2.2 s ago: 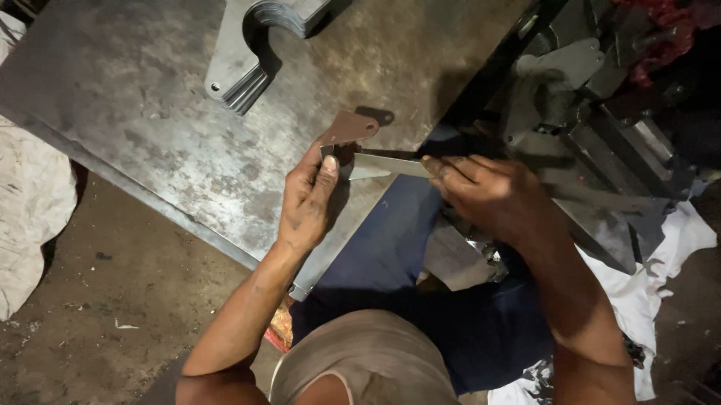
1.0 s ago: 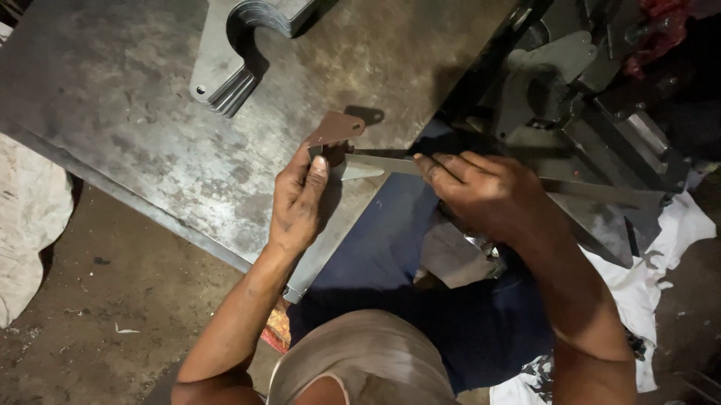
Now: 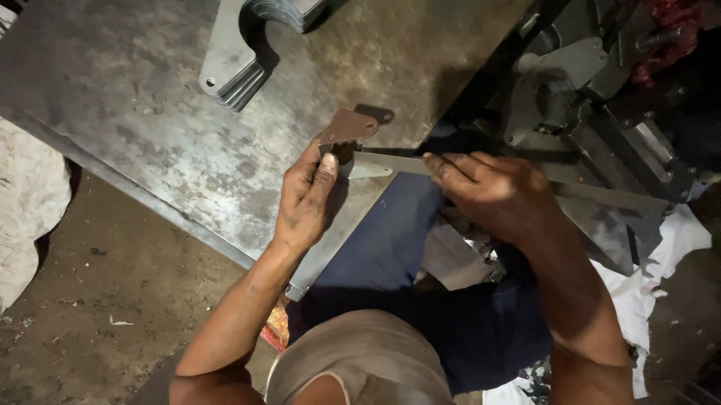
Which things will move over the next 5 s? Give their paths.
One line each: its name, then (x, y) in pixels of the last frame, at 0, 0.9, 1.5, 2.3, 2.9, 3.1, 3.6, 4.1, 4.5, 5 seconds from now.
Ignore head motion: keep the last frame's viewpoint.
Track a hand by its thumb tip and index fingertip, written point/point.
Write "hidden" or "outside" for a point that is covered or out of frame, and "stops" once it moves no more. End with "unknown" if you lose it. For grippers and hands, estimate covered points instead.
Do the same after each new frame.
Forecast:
steel ruler: (509, 183) (512, 185) (508, 185) (467, 168) (455, 166) (455, 180) (501, 195) (466, 202) (481, 198) (495, 214)
bent metal bracket: (342, 143) (342, 143) (340, 145) (346, 142) (379, 160) (429, 176) (461, 172) (443, 173) (445, 165) (452, 193)
left hand: (334, 155)/(350, 131) (333, 155)/(353, 133) (332, 155)/(349, 130) (327, 150)/(343, 130) (373, 140)/(369, 151) (429, 163)/(421, 163) (470, 143)/(479, 144) (456, 147)/(463, 158) (435, 123)/(454, 156) (418, 111)/(429, 142)
right hand: (439, 173)/(434, 157) (439, 175)/(434, 159) (439, 176)/(432, 157) (465, 184)/(470, 157) (456, 181)/(450, 170) (456, 188)/(450, 175) (471, 203)/(472, 182) (444, 206)/(448, 201) (460, 200)/(463, 196) (470, 224)/(466, 218)

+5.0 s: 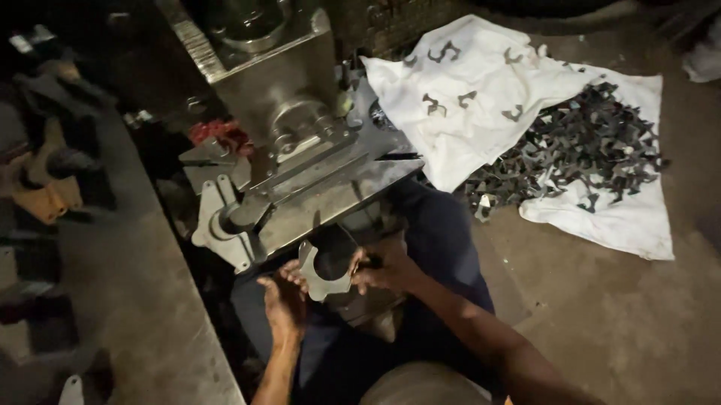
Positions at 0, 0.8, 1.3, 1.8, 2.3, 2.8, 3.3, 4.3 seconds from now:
steel ruler: (358, 247) hidden hidden (364, 211) (295, 218) (247, 252) outside outside
bent metal bracket: (321, 283) (352, 317) (442, 99) hidden hidden hidden hidden hidden
left hand: (258, 277)/(295, 264) (273, 281)/(310, 272) (277, 272)/(311, 266) (324, 272)/(334, 269) (352, 257)/(365, 260) (295, 334)/(305, 320) outside outside
right hand: (354, 276)/(352, 273) (368, 305)/(370, 305) (454, 129)/(457, 120) (372, 236)/(354, 219) (324, 234)/(316, 219) (311, 223)/(316, 232) (286, 278)/(280, 276) (290, 283)/(284, 280)

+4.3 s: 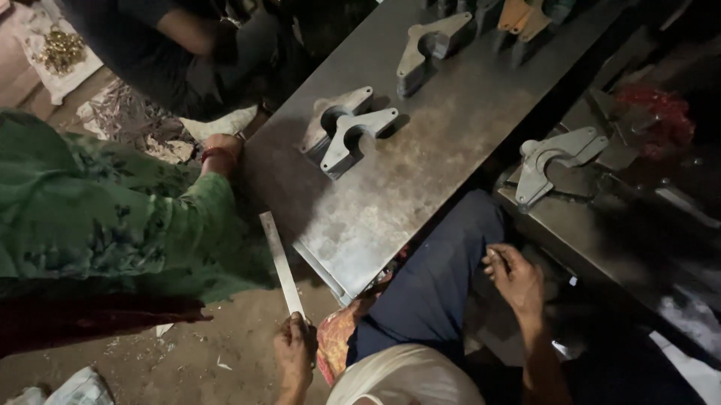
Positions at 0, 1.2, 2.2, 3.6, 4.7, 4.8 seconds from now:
steel ruler: (283, 272) (279, 244) (279, 236) (273, 244) stops
left hand: (294, 317)/(306, 330) (278, 254)/(288, 272) (276, 246)/(282, 256) (357, 272)/(353, 250) (536, 158)/(528, 151) (531, 154)/(528, 150)
right hand: (490, 256)/(488, 250) (484, 264)/(485, 255) (480, 261)/(486, 255) (481, 267)/(483, 258) (493, 278)/(495, 272) (487, 278)/(490, 273)

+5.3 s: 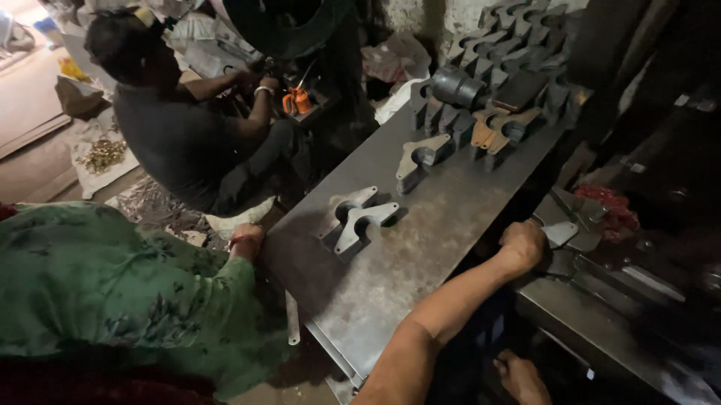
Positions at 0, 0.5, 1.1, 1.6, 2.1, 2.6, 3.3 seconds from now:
notched metal plate: (545, 239) (540, 241) (546, 243) (544, 255) (568, 338) (590, 337) (609, 336)
left hand: (532, 245)/(527, 240) (521, 238)/(519, 238) (534, 241)/(532, 240) (566, 259)/(550, 262) (567, 339)/(557, 337) (569, 340)/(569, 356) (584, 356)/(586, 350)
right hand: (502, 364)/(498, 357) (505, 371)/(501, 375) (504, 371)/(503, 367) (512, 349)/(508, 349) (570, 370)/(553, 369) (593, 373)/(580, 372) (621, 364)/(617, 363)

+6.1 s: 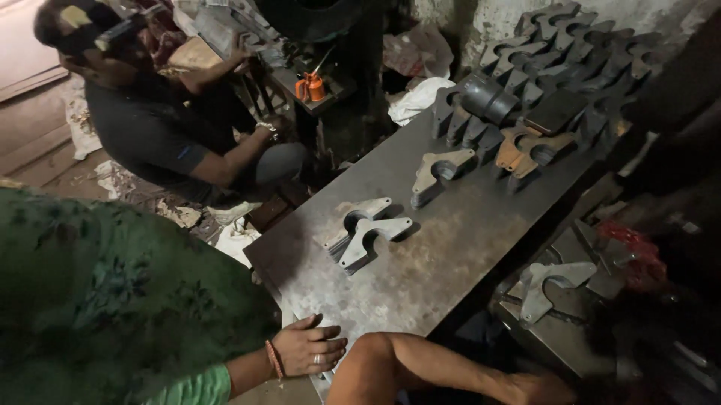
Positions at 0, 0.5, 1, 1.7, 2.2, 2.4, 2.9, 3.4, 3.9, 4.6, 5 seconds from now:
notched metal plate: hidden hidden hidden (585, 314) (622, 337) (614, 328) (605, 297) (608, 302) (621, 336) (638, 317) (615, 334)
left hand: (560, 404)/(562, 403) outside outside/(566, 404) (520, 395)/(524, 390) outside/(530, 404) outside/(519, 404) (534, 386)/(545, 383) (548, 380)/(559, 375) (578, 347)/(600, 333) (595, 311)/(605, 303) (583, 306)/(591, 300)
right hand: (699, 389)/(660, 367) (684, 366)/(649, 345) (516, 223)/(497, 214) (588, 355)/(578, 350) (610, 359)/(587, 361) (603, 354)/(580, 358) (602, 324)/(590, 326) (608, 326)/(595, 328) (667, 338)/(615, 329) (620, 363)/(641, 351) (596, 370)/(593, 368)

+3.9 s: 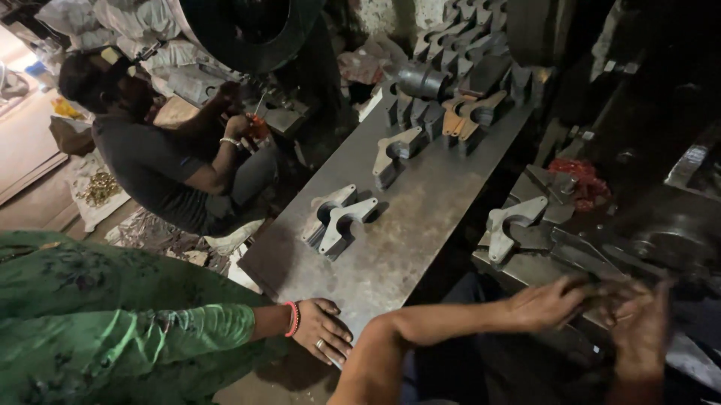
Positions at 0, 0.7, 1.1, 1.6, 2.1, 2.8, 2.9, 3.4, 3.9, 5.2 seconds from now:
notched metal plate: (614, 287) (612, 263) (579, 281) (656, 286) (662, 290) outside outside outside stops
notched metal plate: (505, 220) (505, 220) (505, 220) (505, 220) (505, 220) (521, 211) (508, 211) (566, 260) (572, 261) (603, 274)
left hand: (578, 309)/(593, 290) (582, 270)/(587, 259) (572, 268)/(577, 261) (559, 290)/(562, 289) (532, 242)/(518, 236) (502, 217)/(483, 218) (506, 212)/(494, 215) (563, 255)/(553, 264) (564, 251)/(550, 267) (573, 289)/(583, 286)
right hand: (662, 279)/(614, 284) (626, 315)/(643, 298) (598, 326)/(594, 325) (617, 306)/(618, 293) (600, 305)/(610, 296) (640, 301)/(688, 292) (656, 311)/(681, 299) outside/(688, 336) (573, 290)/(561, 291) (587, 303)/(583, 297)

